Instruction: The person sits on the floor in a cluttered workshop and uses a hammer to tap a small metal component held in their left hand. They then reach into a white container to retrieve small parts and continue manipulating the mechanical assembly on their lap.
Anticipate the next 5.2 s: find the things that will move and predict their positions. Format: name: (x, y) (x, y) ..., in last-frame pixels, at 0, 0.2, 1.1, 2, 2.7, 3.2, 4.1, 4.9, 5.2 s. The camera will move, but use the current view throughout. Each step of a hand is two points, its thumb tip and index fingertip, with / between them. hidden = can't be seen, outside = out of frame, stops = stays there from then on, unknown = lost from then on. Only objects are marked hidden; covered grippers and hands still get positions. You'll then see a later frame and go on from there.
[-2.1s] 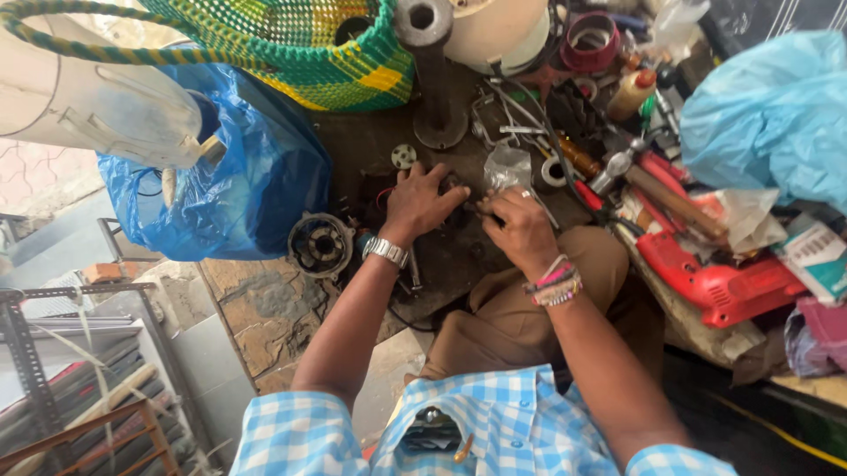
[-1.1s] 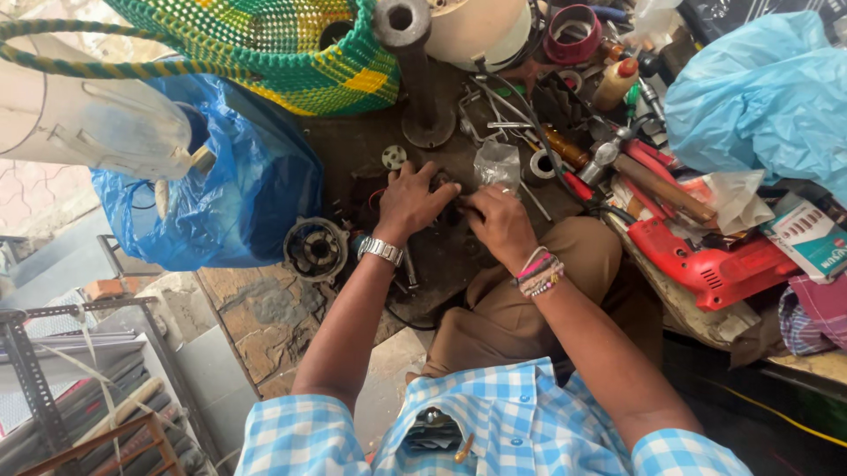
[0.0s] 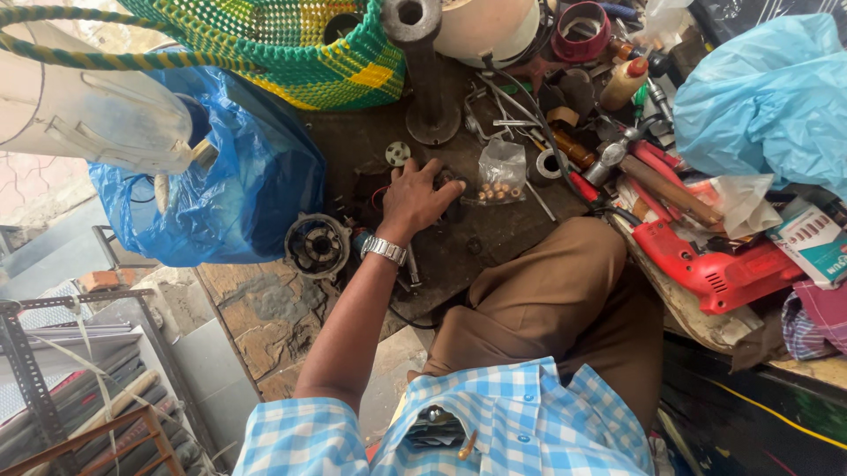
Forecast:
small clear plastic bag of bushings: (502, 171) (502, 171) (502, 171) (502, 171) (524, 218) (519, 213) (530, 220) stops
small brass bushing: hidden hidden hidden hidden hidden hidden (531, 200) (476, 209) (467, 209)
left hand: (460, 189)/(439, 166) (460, 189)/(439, 166) (484, 260)/(464, 232) (459, 196)/(439, 173) stops
right hand: (647, 161)/(666, 145) (642, 175)/(658, 161) (663, 138)/(677, 120) (576, 164)/(580, 146) (546, 215)/(533, 208) (535, 207)/(527, 202) (522, 207)/(535, 201) (481, 218)/(490, 201) (468, 217)/(475, 204)

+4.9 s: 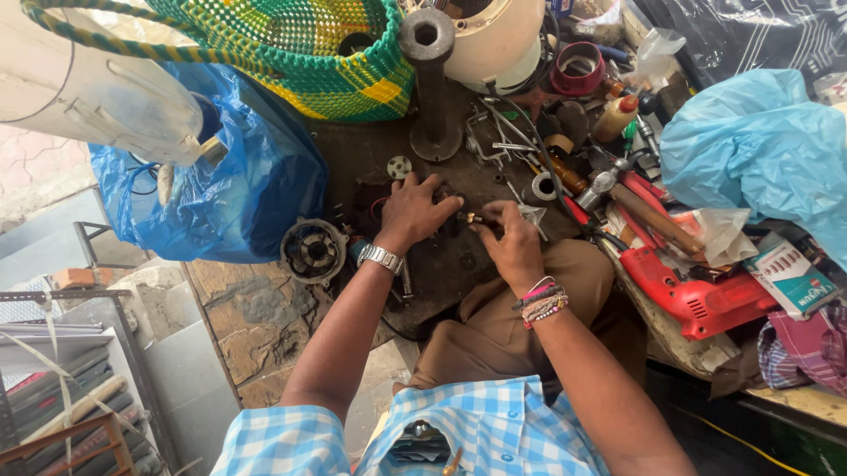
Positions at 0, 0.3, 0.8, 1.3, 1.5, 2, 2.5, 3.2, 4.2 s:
small brass bushing: (471, 217) (462, 216) (462, 216) (461, 215) (461, 215) (474, 215) (480, 242) stops
right hand: (475, 226)/(485, 211) (463, 224)/(470, 212) (464, 226)/(467, 210) (463, 225)/(467, 211) (464, 226)/(466, 211) (474, 225)/(482, 210) (499, 244)/(502, 234) (525, 220)/(526, 218) (471, 224)/(476, 211)

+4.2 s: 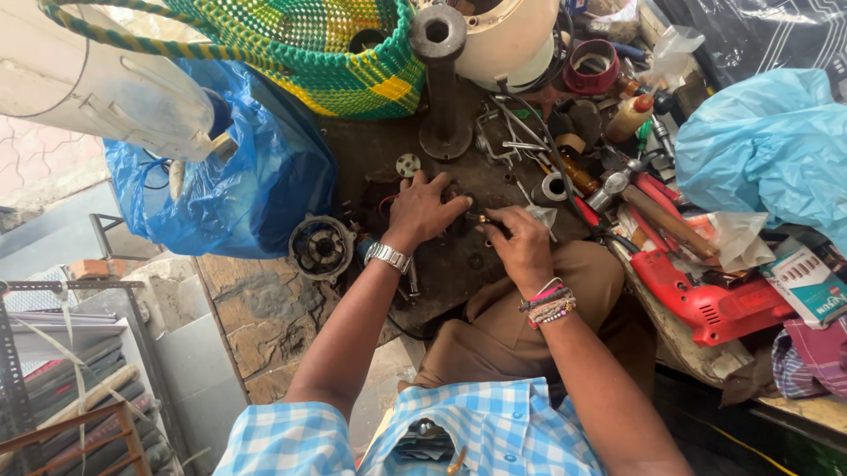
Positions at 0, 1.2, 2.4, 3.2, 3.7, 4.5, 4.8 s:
small clear plastic bag of bushings: (541, 219) (541, 219) (524, 216) (532, 214) (532, 214) (525, 218) (521, 216)
small brass bushing: (482, 218) (499, 249) stops
small brass bushing: hidden hidden hidden (472, 217) (492, 222) (509, 249) (509, 249)
right hand: (481, 226)/(486, 212) (545, 225)/(549, 218) (533, 224)/(544, 214) (470, 226)/(481, 215) (490, 230)/(497, 215) (534, 228)/(538, 226) (531, 227)/(532, 224)

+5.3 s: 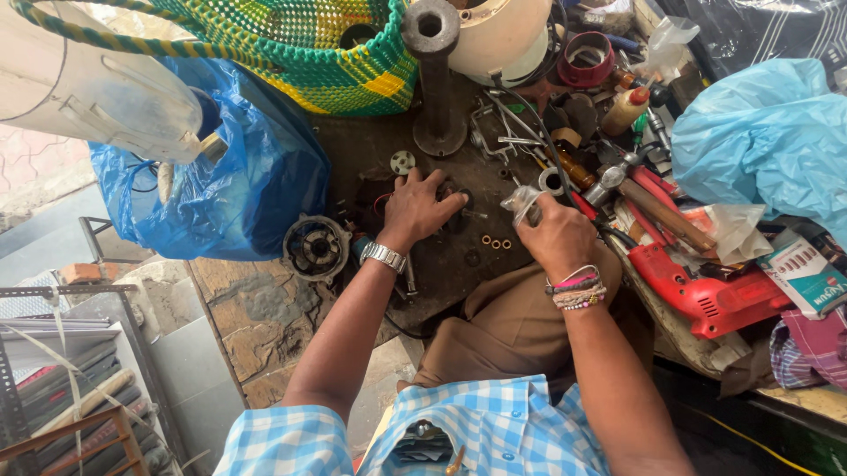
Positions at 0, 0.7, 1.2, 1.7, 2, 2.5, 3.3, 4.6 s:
small clear plastic bag of bushings: (523, 204) (508, 204) (505, 203) (505, 203) (509, 201) (509, 201) (509, 201) (511, 193)
right hand: (518, 213)/(533, 207) (506, 219)/(513, 212) (502, 227)/(510, 215) (500, 222)/(509, 214) (502, 225)/(508, 208) (490, 225)/(493, 206) (510, 233)/(515, 218) (524, 218)/(527, 203)

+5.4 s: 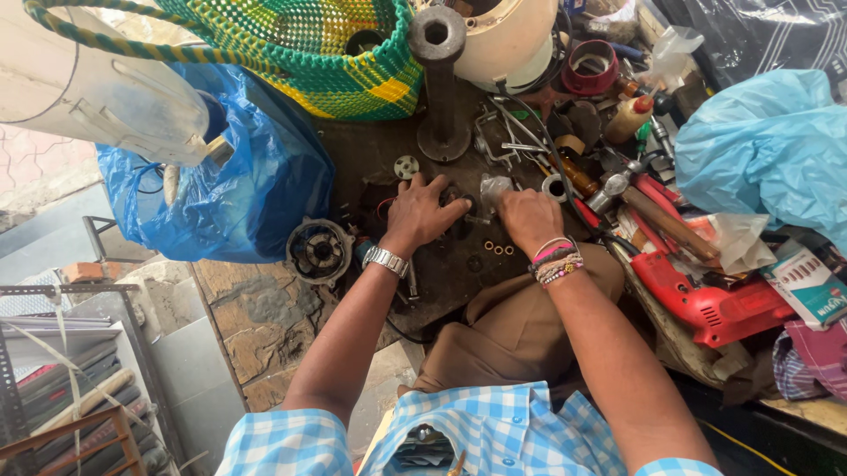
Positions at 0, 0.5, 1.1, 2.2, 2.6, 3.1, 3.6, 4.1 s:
small brass bushing: hidden hidden hidden (487, 221) (471, 218) stops
right hand: (504, 202)/(508, 206) (508, 205)/(514, 205) (507, 207)/(507, 202) (492, 230)/(492, 211) (476, 227)/(479, 210) stops

